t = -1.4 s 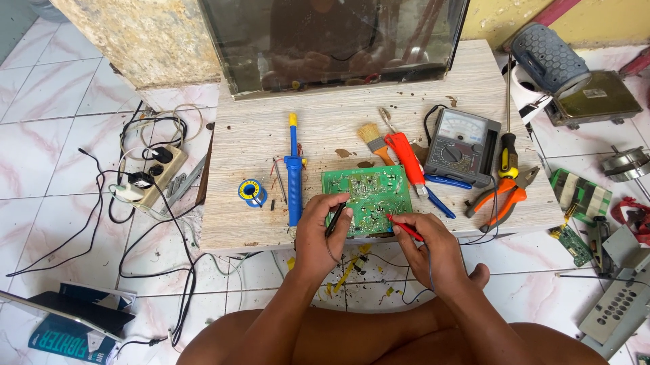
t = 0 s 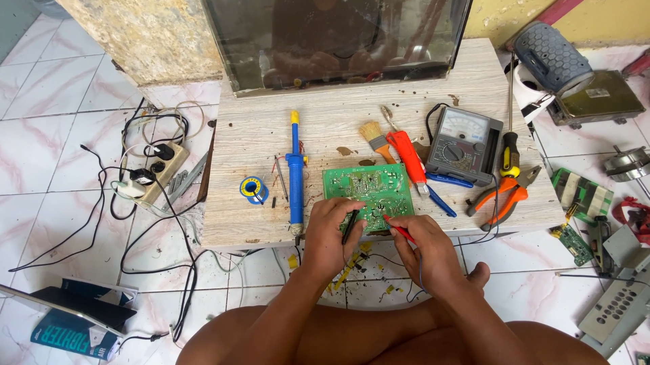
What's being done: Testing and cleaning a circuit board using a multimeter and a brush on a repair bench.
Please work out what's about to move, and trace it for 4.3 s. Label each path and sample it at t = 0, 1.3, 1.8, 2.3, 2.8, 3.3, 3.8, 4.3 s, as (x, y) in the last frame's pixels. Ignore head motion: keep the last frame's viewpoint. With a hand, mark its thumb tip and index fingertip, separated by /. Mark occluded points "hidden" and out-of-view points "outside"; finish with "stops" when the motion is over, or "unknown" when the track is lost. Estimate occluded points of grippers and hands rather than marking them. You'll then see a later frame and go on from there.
black multimeter probe: (349, 226) (350, 228) (339, 219) (342, 217) (343, 214) (328, 224) (336, 247) (392, 286)
red multimeter probe: (400, 229) (401, 231) (414, 226) (413, 232) (414, 229) (426, 246) (419, 284) (410, 277)
left hand: (363, 220)/(364, 202) (363, 223)/(362, 205) (358, 209)/(357, 198) (360, 211)/(358, 194) (364, 209)/(361, 203) (347, 228)/(342, 213) (355, 269)/(353, 252) (385, 273)/(400, 268)
right hand: (395, 231)/(390, 222) (396, 229)/(391, 224) (406, 225)/(406, 216) (400, 227)/(402, 222) (404, 225)/(403, 215) (413, 249)/(409, 237) (417, 303)/(406, 293) (407, 288)/(405, 281)

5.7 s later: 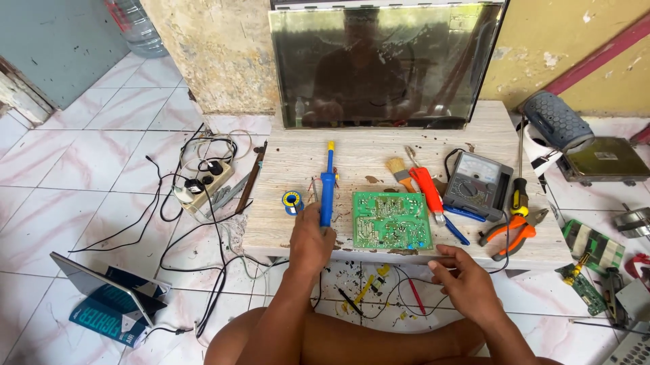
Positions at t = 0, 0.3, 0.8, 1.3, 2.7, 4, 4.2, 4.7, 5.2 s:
green circuit board: (391, 220) (391, 220) (393, 220) (399, 221) (399, 219) (406, 218) (407, 218) (405, 218) (397, 219)
blue desoldering pump: (328, 187) (323, 177) (323, 171) (325, 171) (325, 171) (325, 166) (324, 166) (316, 170) (316, 170)
left hand: (327, 232)/(320, 205) (313, 214)/(307, 197) (315, 210)/(317, 199) (321, 221)/(324, 210) (336, 219)/(337, 206) (333, 193)/(333, 179) (337, 199)/(333, 181) (334, 197)/(336, 194) (324, 273)/(319, 260)
right hand: (433, 268)/(438, 250) (434, 253)/(432, 244) (435, 243)/(435, 242) (445, 240)/(446, 241) (444, 240)/(444, 240) (443, 240)/(444, 237) (442, 240)/(444, 237) (439, 243)/(444, 238) (436, 247)/(435, 241)

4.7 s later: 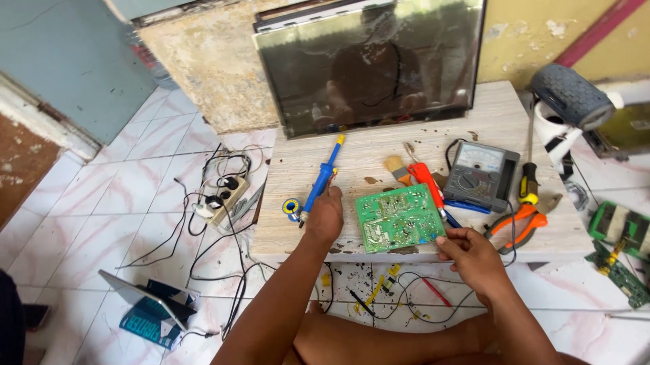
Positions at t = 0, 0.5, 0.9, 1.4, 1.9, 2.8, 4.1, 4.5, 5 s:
green circuit board: (399, 218) (391, 219) (393, 217) (393, 217) (393, 217) (396, 220) (246, 178) (241, 177) (237, 184)
blue desoldering pump: (324, 176) (324, 176) (324, 176) (323, 177) (356, 188) (518, 192) (478, 193) stops
orange-handled paintbrush: (400, 172) (400, 172) (400, 172) (400, 172) (400, 172) (400, 172) (377, 179) (344, 201) (310, 220)
left hand: (335, 201)/(338, 198) (335, 275)/(331, 263) (319, 238)/(317, 235) (316, 218)/(304, 216) (362, 260)/(359, 243) (368, 249)/(363, 232) (255, 217)/(244, 215) (252, 212)/(243, 212) (248, 218)/(242, 218)
right hand: (439, 241)/(448, 235) (439, 245)/(440, 238) (445, 235)/(446, 233) (461, 230)/(459, 227) (426, 247)/(422, 231) (495, 229)/(527, 210) (404, 192)/(408, 184) (373, 215)/(370, 209) (337, 226)/(336, 227)

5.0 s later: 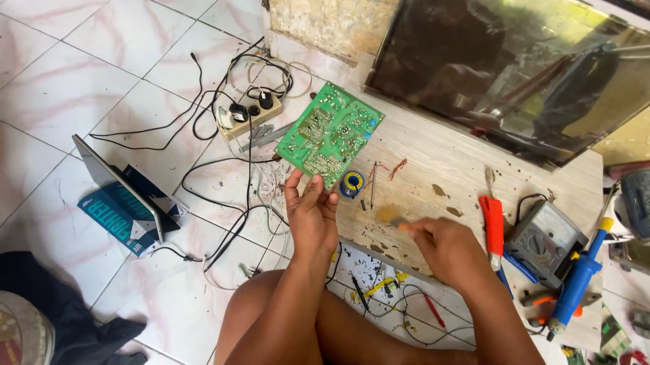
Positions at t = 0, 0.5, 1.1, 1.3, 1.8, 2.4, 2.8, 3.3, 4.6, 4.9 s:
green circuit board: (330, 135) (332, 137) (334, 135) (334, 138) (315, 129) (275, 127) (277, 130) (289, 131) (329, 142) (341, 145)
orange-handled paintbrush: (398, 221) (412, 225) (391, 241) (383, 230) (471, 277) (380, 252) (359, 255) (447, 234) (421, 248) (490, 222)
left hand: (314, 177)/(300, 169) (316, 178)/(301, 172) (316, 178)/(302, 170) (315, 179)/(301, 171) (300, 178)/(284, 163) (266, 174)/(250, 170) (266, 176)/(251, 170) (276, 177)/(261, 170) (306, 182)/(291, 176) (314, 184)/(298, 179)
right hand: (417, 235)/(409, 232) (435, 247)/(423, 235) (406, 255)/(396, 247) (393, 243)/(385, 231) (486, 296)/(479, 288) (395, 266)/(387, 259) (376, 266)/(366, 259) (454, 257)/(447, 246) (428, 259)/(407, 249) (487, 235)/(474, 230)

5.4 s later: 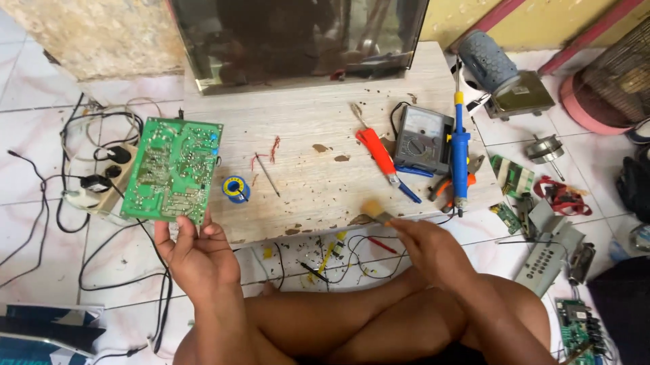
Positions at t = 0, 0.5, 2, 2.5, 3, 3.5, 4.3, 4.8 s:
green circuit board: (174, 170) (174, 172) (171, 171) (176, 169) (168, 174) (173, 170) (172, 172) (244, 162)
orange-handled paintbrush: (384, 217) (401, 227) (308, 233) (287, 224) (264, 248) (319, 236) (255, 260) (413, 214)
left hand: (181, 222)/(159, 217) (179, 223)/(161, 219) (171, 223)/(154, 224) (173, 221)/(157, 221) (165, 225)/(150, 225) (169, 228)/(153, 221) (171, 222)/(155, 227) (229, 216)/(213, 201)
right hand: (401, 237)/(393, 223) (418, 248)/(412, 235) (328, 243)/(315, 236) (307, 238)/(295, 233) (290, 264)/(271, 252) (334, 258)/(330, 244) (279, 270)/(268, 267) (429, 235)/(426, 226)

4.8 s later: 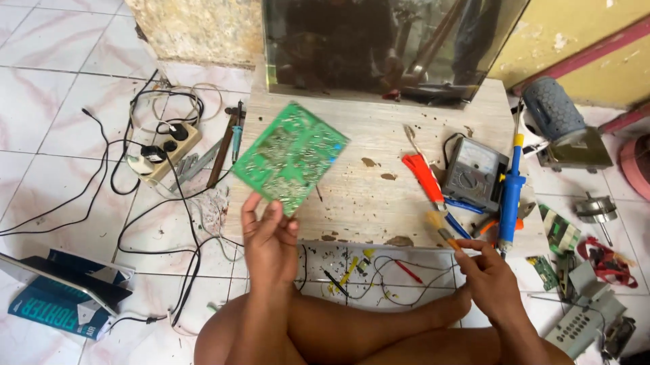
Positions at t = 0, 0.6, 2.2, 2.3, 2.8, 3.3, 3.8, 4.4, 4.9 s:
green circuit board: (290, 158) (303, 166) (356, 187) stops
orange-handled paintbrush: (444, 233) (395, 189) (384, 285) (381, 283) (376, 284) stops
blue and yellow solder spool: hidden hidden (312, 133) (329, 124) (340, 129) stops
thin metal rod: (319, 193) hidden hidden hidden (302, 175) hidden hidden hidden hidden
left hand: (273, 207)/(260, 190) (291, 210)/(276, 195) (315, 143)/(306, 124) (328, 136)/(320, 115) (298, 169)/(286, 165) (287, 165)/(283, 166) (297, 179)/(288, 177) (282, 176)/(282, 181) (311, 152)/(309, 145)
right hand: (459, 256)/(456, 247) (409, 197)/(408, 197) (396, 289)/(398, 291) (399, 286)/(398, 287) (396, 291)/(391, 291) (391, 291)/(390, 292) stops

